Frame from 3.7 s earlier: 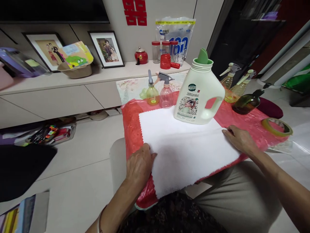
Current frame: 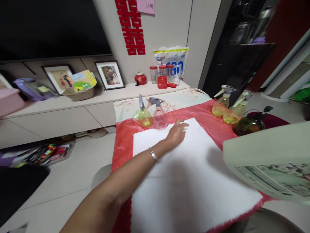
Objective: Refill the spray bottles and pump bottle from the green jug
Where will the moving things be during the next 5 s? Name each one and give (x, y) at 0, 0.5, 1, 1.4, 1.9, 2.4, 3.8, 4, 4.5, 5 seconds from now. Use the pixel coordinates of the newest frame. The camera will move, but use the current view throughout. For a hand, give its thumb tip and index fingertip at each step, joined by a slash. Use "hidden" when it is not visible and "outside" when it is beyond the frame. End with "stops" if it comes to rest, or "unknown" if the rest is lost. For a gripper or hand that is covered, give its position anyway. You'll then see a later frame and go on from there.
pale green detergent jug: hidden hidden (225, 136) (223, 130) (220, 123) (220, 125) (210, 134) (210, 133) (209, 134) (206, 135)
clear pink spray bottle: (160, 118) (160, 118) (160, 118) (160, 118) (160, 118) (160, 118) (160, 118) (160, 120) (163, 118) (157, 145)
grey and pink spray head: (155, 102) (155, 102) (155, 102) (155, 102) (155, 102) (155, 102) (155, 102) (155, 103) (159, 102) (149, 125)
white cloth with zigzag edge: (186, 175) (179, 184) (179, 184) (179, 184) (177, 171) (179, 172) (186, 181) stops
left hand: (183, 132)/(189, 126) (119, 167)/(114, 173) (111, 178)/(106, 187) (133, 190)/(138, 179) (221, 214)/(218, 216) (224, 211)/(222, 210) (156, 146)/(154, 131) (162, 127)/(153, 114) (167, 122)/(156, 113) (162, 152)/(148, 138)

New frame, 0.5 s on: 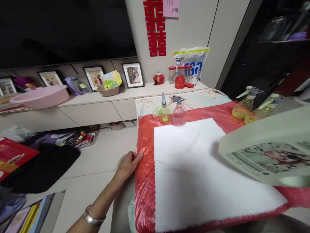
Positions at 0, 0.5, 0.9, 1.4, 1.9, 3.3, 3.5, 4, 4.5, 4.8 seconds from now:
pale green detergent jug: hidden (248, 136) (245, 129) (242, 123) (242, 124) (230, 132) (231, 132) (231, 131) stops
clear pink spray bottle: (179, 116) (179, 116) (179, 116) (179, 116) (179, 116) (179, 116) (179, 117) (181, 116) (176, 139) (179, 147)
grey and pink spray head: (177, 100) (177, 100) (177, 100) (177, 100) (177, 100) (177, 100) (177, 101) (179, 100) (171, 119) (176, 128)
white cloth with zigzag edge: (201, 172) (201, 172) (201, 172) (193, 164) (195, 166) (202, 174) stops
left hand: (143, 153)/(138, 158) (138, 160)/(133, 167) (157, 171)/(161, 164) (238, 208)/(235, 209) (242, 205)/(240, 205) (176, 138)/(175, 125) (181, 123)/(174, 110) (186, 119)/(175, 110) (181, 144)/(169, 130) (183, 146)/(173, 134)

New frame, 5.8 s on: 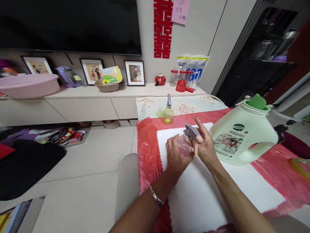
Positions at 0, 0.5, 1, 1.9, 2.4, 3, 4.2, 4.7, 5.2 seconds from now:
clear pink spray bottle: (186, 146) (185, 146) (186, 146) (197, 155) (197, 154) (196, 155) (192, 149) stops
grey and pink spray head: (192, 133) (192, 132) (206, 112) (169, 132) (168, 134) stops
left hand: (191, 149)/(180, 135) (190, 149)/(179, 134) (189, 152)/(179, 134) (203, 168)/(194, 142) (203, 168)/(193, 142) (201, 166)/(193, 142) (196, 159)/(186, 138) stops
right hand: (184, 138)/(195, 116) (186, 138)/(192, 118) (198, 119)/(195, 110) (171, 129)/(173, 130) (170, 132)/(172, 133) (178, 123)/(176, 121) (261, 135)/(265, 132) unknown

